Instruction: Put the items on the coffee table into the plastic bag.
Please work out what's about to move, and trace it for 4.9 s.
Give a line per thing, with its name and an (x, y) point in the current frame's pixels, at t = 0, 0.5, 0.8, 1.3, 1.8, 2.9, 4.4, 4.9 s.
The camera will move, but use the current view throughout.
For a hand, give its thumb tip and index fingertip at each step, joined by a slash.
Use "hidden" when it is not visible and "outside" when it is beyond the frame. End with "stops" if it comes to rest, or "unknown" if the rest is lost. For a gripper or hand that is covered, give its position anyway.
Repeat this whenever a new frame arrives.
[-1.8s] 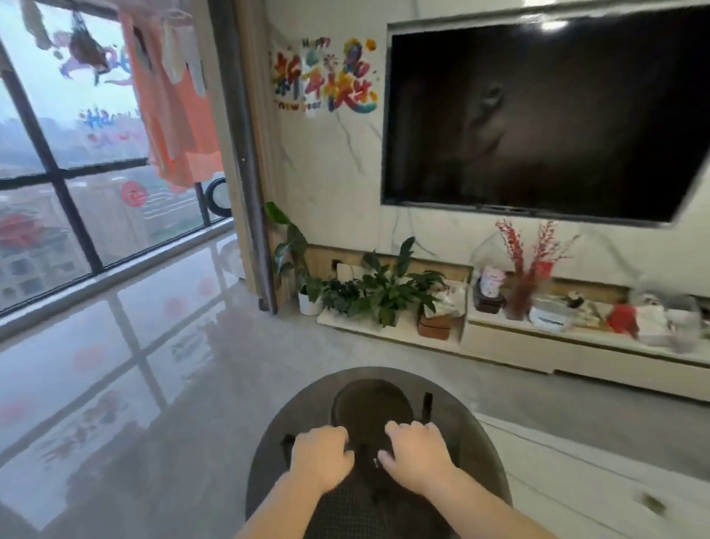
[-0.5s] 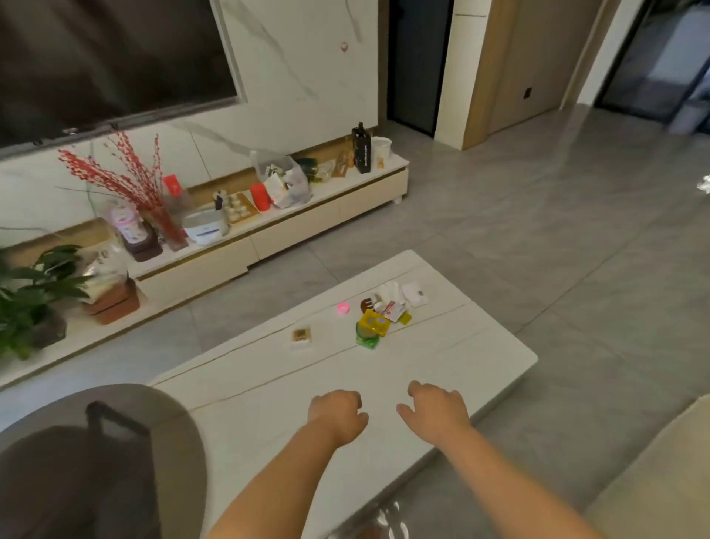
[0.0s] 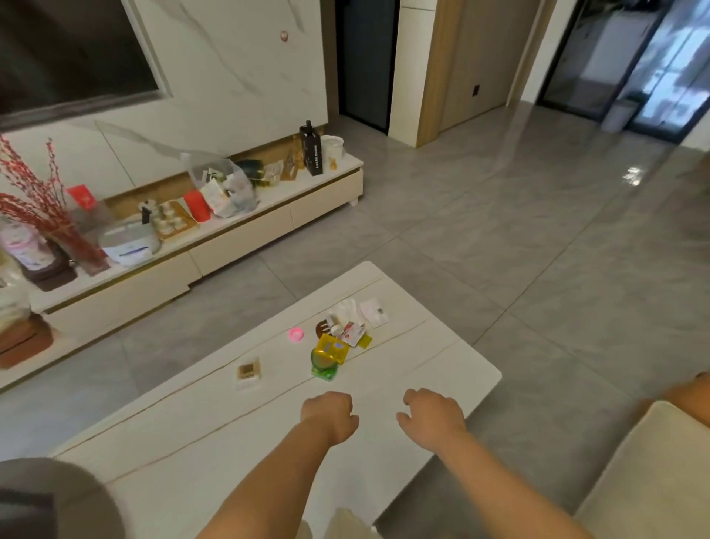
yellow sachet: (332, 349) (332, 349) (332, 349) (332, 349) (331, 345) (348, 367) (368, 377) (324, 414)
red and yellow battery pack: (355, 335) (355, 335) (355, 335) (355, 335) (351, 334) (361, 345) (396, 365) (347, 390)
left hand: (356, 411)/(348, 405) (414, 345)/(401, 346) (416, 332)/(403, 334) (366, 340)/(357, 343) (340, 339)/(328, 335) (340, 362)/(334, 358) (362, 368)/(351, 367) (324, 403)/(310, 407)
right hand: (400, 406)/(408, 399) (440, 332)/(437, 326) (433, 315)/(427, 309) (382, 333)/(374, 325) (359, 340)/(350, 329) (361, 335)/(363, 334) (389, 352)/(389, 342) (343, 378)/(335, 361)

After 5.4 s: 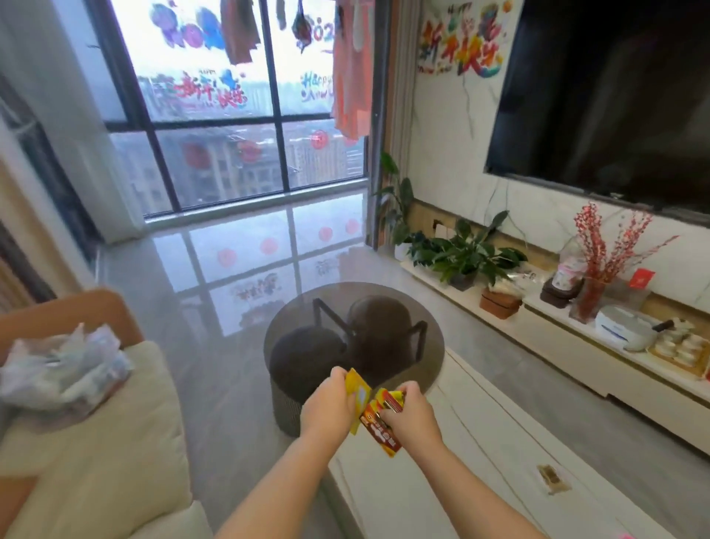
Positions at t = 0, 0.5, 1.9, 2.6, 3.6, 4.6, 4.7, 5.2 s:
yellow sachet: (356, 397) (194, 332) (78, 300) (3, 294) (2, 309) (47, 292) stops
red and yellow battery pack: (383, 421) (235, 340) (111, 290) (45, 294) (42, 326) (83, 304) (83, 304) hidden
left hand: (358, 389)/(350, 380) (191, 337)/(189, 334) (76, 319)/(81, 320) (8, 319)/(7, 323) (28, 338)/(17, 334) (149, 292)/(151, 298) (162, 290)/(162, 297) (224, 289)/(221, 297)
right hand: (377, 405)/(395, 390) (238, 340)/(242, 322) (121, 304)/(119, 301) (57, 301)/(52, 302) (56, 326)/(55, 329) (170, 284)/(170, 286) (184, 283)/(185, 284) (240, 288)/(249, 289)

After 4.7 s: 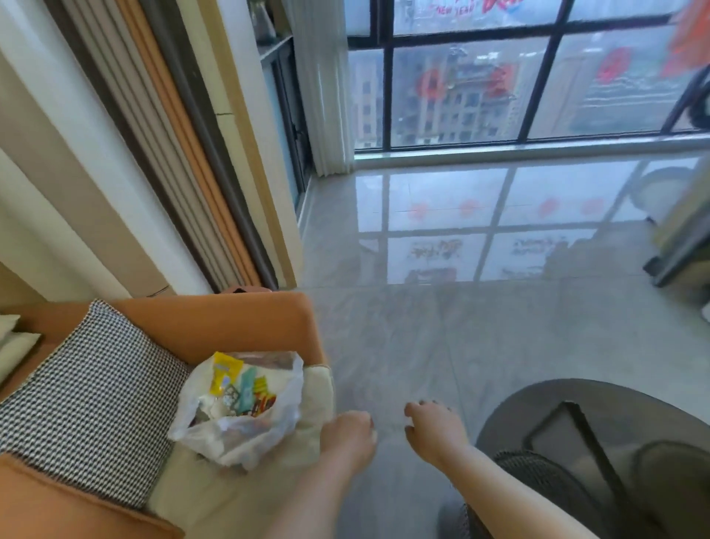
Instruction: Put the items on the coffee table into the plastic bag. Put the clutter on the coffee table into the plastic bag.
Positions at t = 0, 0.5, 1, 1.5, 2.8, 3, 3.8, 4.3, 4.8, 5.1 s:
left hand: (372, 424)/(368, 424) (492, 511)/(474, 502) outside unknown
right hand: (410, 417)/(409, 405) outside/(549, 537) outside unknown

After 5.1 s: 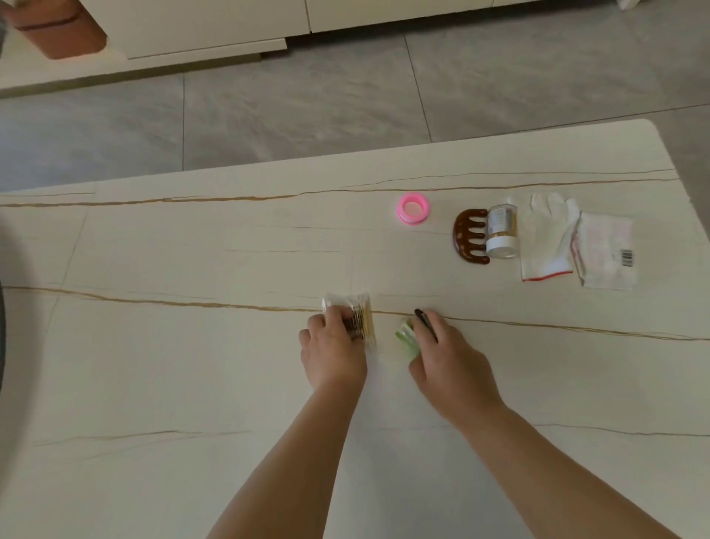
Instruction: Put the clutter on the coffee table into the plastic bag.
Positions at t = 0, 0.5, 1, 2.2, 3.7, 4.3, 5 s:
clear pack of cotton swabs: (349, 319) (348, 381) outside hidden hidden hidden hidden
green tissue pack with avocado-shaped mirror: (415, 335) (457, 376) hidden hidden hidden hidden hidden
left hand: (351, 335)/(344, 311) (344, 386)/(299, 332) outside unknown
right hand: (421, 373)/(419, 333) (456, 384)/(456, 337) outside unknown

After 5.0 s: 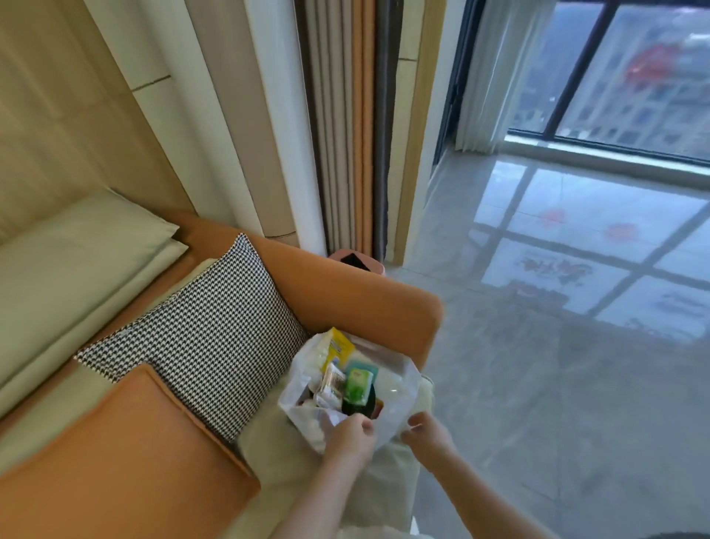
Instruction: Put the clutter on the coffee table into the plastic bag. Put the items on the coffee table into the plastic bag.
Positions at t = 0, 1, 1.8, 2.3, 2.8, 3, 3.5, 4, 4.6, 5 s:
left hand: (373, 430)/(373, 426) outside unknown
right hand: (401, 432)/(408, 421) outside unknown

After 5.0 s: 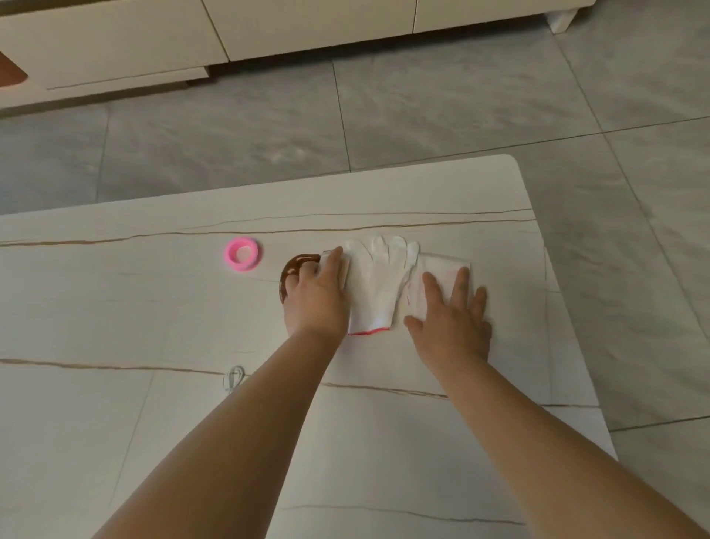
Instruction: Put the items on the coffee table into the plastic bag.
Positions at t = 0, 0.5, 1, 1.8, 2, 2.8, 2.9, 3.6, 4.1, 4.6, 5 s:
toothpick jar with white lid: (336, 268) (337, 326) (224, 463) hidden hidden hidden hidden hidden hidden hidden hidden
pink and white wipes pack: (442, 289) (440, 324) outside hidden hidden hidden hidden hidden hidden hidden hidden
left hand: (331, 291)/(333, 243) (339, 351)/(323, 302) outside/(202, 411) unknown
right hand: (410, 314)/(430, 269) (427, 335)/(431, 318) (369, 522)/(343, 488) unknown

